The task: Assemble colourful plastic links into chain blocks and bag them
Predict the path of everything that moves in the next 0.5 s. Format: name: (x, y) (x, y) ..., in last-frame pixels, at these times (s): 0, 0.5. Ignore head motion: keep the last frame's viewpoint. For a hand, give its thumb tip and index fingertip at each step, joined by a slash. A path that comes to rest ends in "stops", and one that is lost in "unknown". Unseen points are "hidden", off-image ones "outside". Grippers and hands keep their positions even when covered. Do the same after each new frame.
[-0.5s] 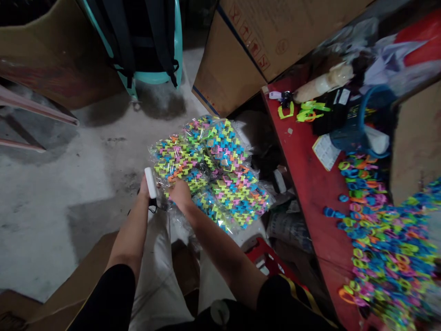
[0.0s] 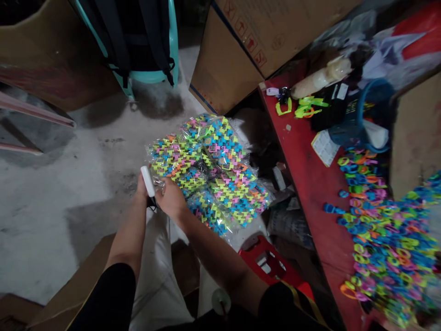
right hand: (157, 191)/(158, 180) (160, 197)/(158, 190)

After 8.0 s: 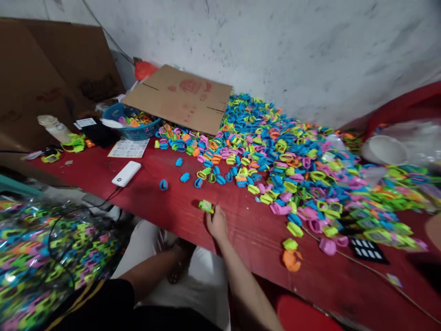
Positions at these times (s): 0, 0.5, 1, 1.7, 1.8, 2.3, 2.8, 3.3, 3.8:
green plastic link with yellow pin: (206, 207) (204, 208) (206, 201) (201, 204) (203, 203) (200, 205) (200, 202) (200, 199) (202, 203)
blue plastic link: (164, 185) (164, 185) (167, 193) (188, 189) (194, 191) (193, 199) (203, 200) (200, 207) (170, 185)
right hand: (209, 212)/(209, 212) (209, 213)/(209, 212) (211, 210)/(208, 203) (213, 212)/(212, 206) (207, 210)/(204, 206) (206, 211)/(199, 208) (213, 212)/(203, 207) (206, 216)/(202, 216) (210, 212)/(213, 207)

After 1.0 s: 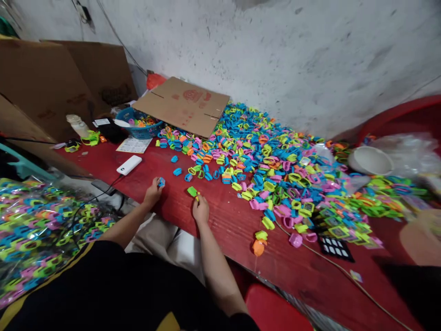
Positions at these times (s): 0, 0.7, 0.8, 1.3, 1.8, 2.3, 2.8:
green plastic link with yellow pin: (193, 192) (182, 188) (181, 185) (175, 182) (177, 182) (179, 182) (188, 192)
blue plastic link: (161, 183) (171, 174) (174, 174) (172, 180) (180, 181) (179, 188) (164, 176)
left hand: (163, 185)/(161, 179) (169, 173)/(174, 179) (171, 174)/(175, 180) (171, 187)/(175, 189) (177, 188)/(180, 190) (175, 193)/(174, 198) (163, 180)/(165, 181)
right hand: (196, 200)/(194, 194) (189, 194)/(192, 191) (182, 189)/(183, 188) (176, 184)/(175, 186) (182, 187)/(180, 187) (180, 192)/(180, 195) (193, 199)/(197, 196)

